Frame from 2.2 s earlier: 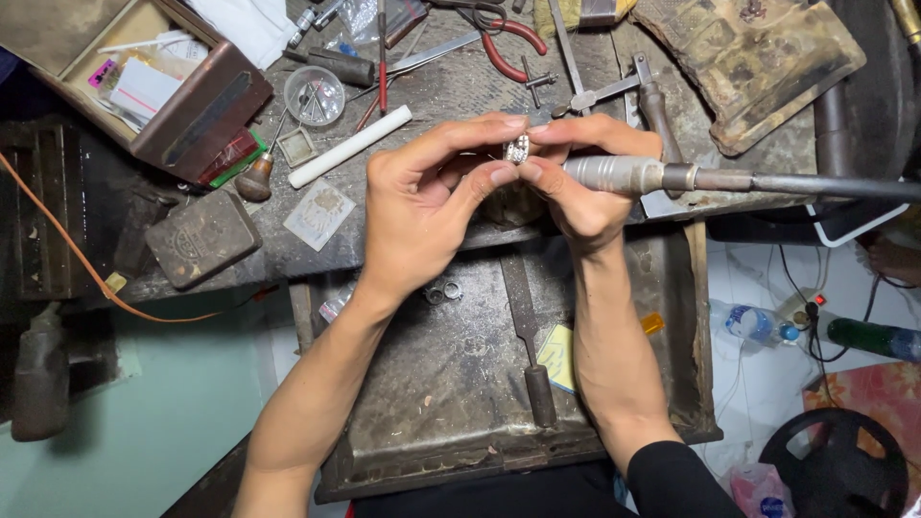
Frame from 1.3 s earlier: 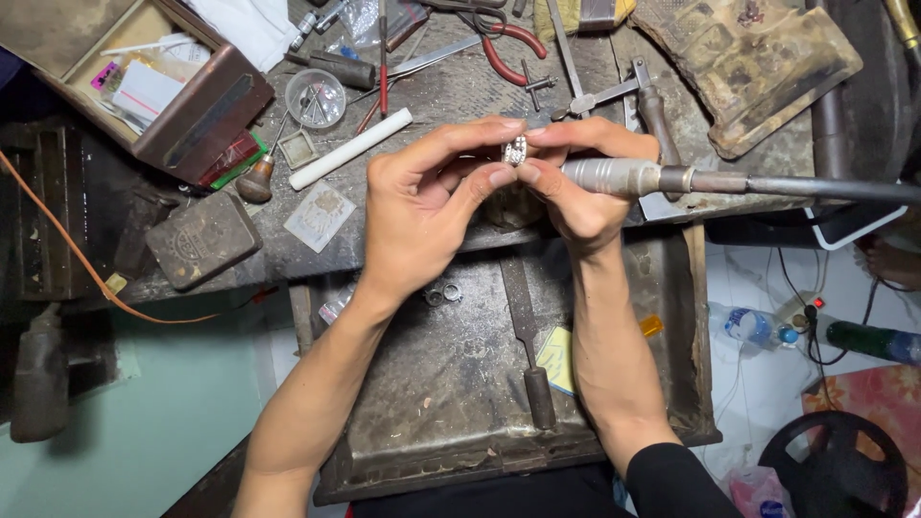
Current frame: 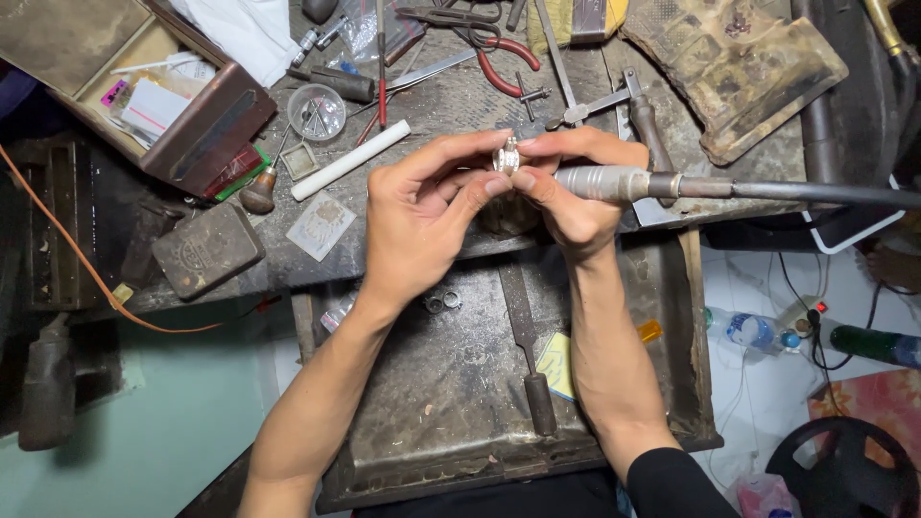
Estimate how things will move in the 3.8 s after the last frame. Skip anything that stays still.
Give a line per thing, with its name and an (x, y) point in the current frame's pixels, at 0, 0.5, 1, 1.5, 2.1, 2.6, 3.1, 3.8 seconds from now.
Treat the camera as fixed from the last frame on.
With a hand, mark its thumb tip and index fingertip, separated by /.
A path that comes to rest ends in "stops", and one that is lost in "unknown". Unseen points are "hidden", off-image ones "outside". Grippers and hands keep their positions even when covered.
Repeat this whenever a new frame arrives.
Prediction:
silver ring: (507, 157) (508, 156) (508, 157) (507, 155) (465, 168) (458, 174) stops
grey flex-shaft rotary handpiece: (606, 183) (606, 183) (607, 182) (608, 183) (643, 180) (656, 179) (644, 174) (659, 171)
white wax stick: (350, 160) (350, 160) (350, 160) (350, 160) (350, 160) (350, 160) (411, 152) (386, 156)
left hand: (506, 179)/(504, 140) (505, 181)/(503, 141) (504, 179)/(503, 142) (504, 177)/(504, 142) (473, 172)/(473, 159) (428, 160)/(465, 150) (421, 157)/(427, 132) (392, 162)/(399, 127)
right hand: (517, 170)/(528, 149) (517, 170)/(532, 147) (515, 169)/(531, 147) (516, 167)/(531, 148) (643, 132)/(564, 140) (644, 121)/(581, 135) (643, 116)/(570, 142) (673, 121)/(603, 133)

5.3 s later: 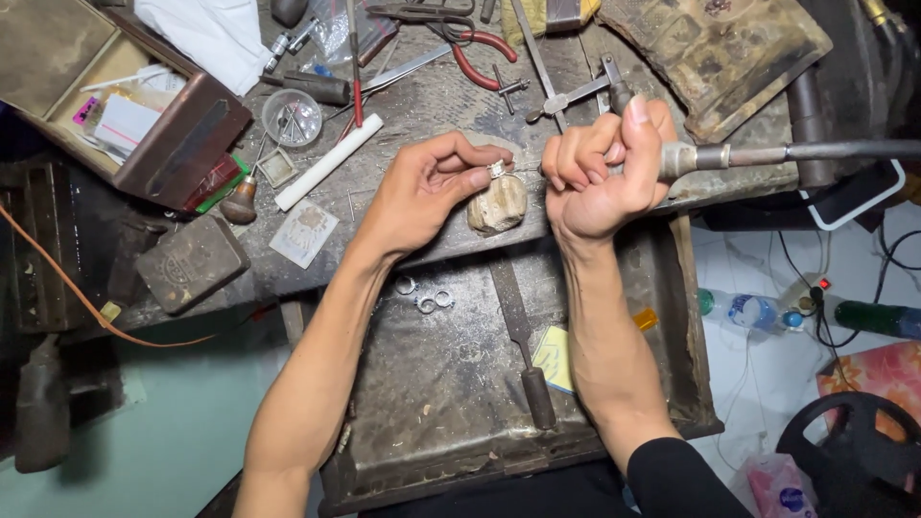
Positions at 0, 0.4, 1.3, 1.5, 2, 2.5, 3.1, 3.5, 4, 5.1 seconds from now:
grey flex-shaft rotary handpiece: (662, 160) (658, 163) (650, 153) (650, 151) (646, 150) (644, 151) (640, 152) (636, 156) (632, 157) (646, 165)
left hand: (493, 175)/(496, 161) (493, 178)/(496, 169) (492, 176)/(481, 182) stops
right hand: (642, 103)/(626, 147) (636, 106)/(624, 148) (611, 105)/(609, 149) (606, 106)/(610, 147) (599, 106)/(604, 147) (598, 107)/(603, 147) (595, 111)/(597, 148) (591, 114)/(591, 153) (590, 112)/(590, 152) (601, 120)/(604, 159)

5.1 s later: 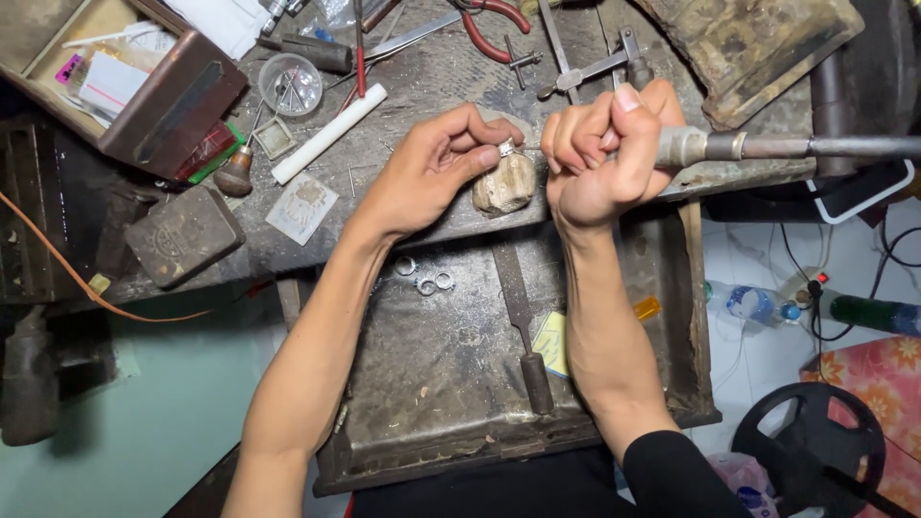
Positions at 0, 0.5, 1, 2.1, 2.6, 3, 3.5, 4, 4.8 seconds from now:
silver ring: (505, 148) (507, 149) (506, 150) (507, 149) (507, 148) (506, 148) (456, 176) (435, 168) (435, 168)
grey flex-shaft rotary handpiece: (666, 145) (646, 139) (638, 142) (637, 136) (641, 134) (693, 149) (726, 154) (730, 159) (736, 160)
left hand: (499, 155)/(493, 155) (499, 153)/(488, 157) (499, 153)/(484, 157) (501, 152)/(482, 157) (503, 151)/(483, 156) (499, 154)/(487, 156) (461, 182)/(472, 160) (357, 164)/(345, 143) (500, 275)/(513, 242)
right hand: (621, 94)/(622, 138) (598, 92)/(603, 134) (587, 99)/(598, 135) (585, 91)/(596, 131) (587, 89)/(598, 129) (642, 96)/(641, 142) (674, 101)/(665, 138) (679, 97)/(675, 147) (692, 99)/(684, 147)

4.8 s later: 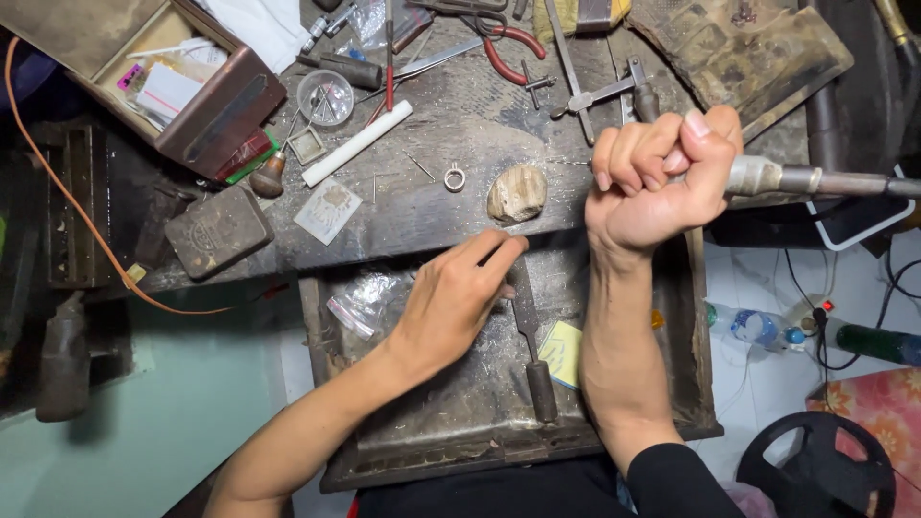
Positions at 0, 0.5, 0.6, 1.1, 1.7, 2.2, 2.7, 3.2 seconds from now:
silver ring: (455, 178) (455, 178) (455, 178) (455, 178) (455, 178) (455, 178) (500, 157) (520, 160)
grey flex-shaft rotary handpiece: (735, 176) (727, 173) (725, 172) (698, 178) (692, 174) (711, 172) (718, 169) (717, 164)
white wax stick: (357, 142) (362, 137) (365, 135) (489, 179) (492, 189) (348, 149) stops
left hand: (512, 281)/(526, 249) (385, 143)/(367, 126) (379, 136)/(367, 133) (500, 179)/(498, 167) (503, 192)/(503, 184) (409, 159)/(417, 138) (504, 176)/(512, 123) (526, 178)/(530, 149)
right hand: (695, 120)/(688, 163) (684, 117)/(677, 163) (680, 117)/(676, 162) (657, 125)/(650, 165) (654, 122)/(646, 165) (673, 116)/(665, 163) (677, 115)/(671, 161) (678, 114)/(664, 154)

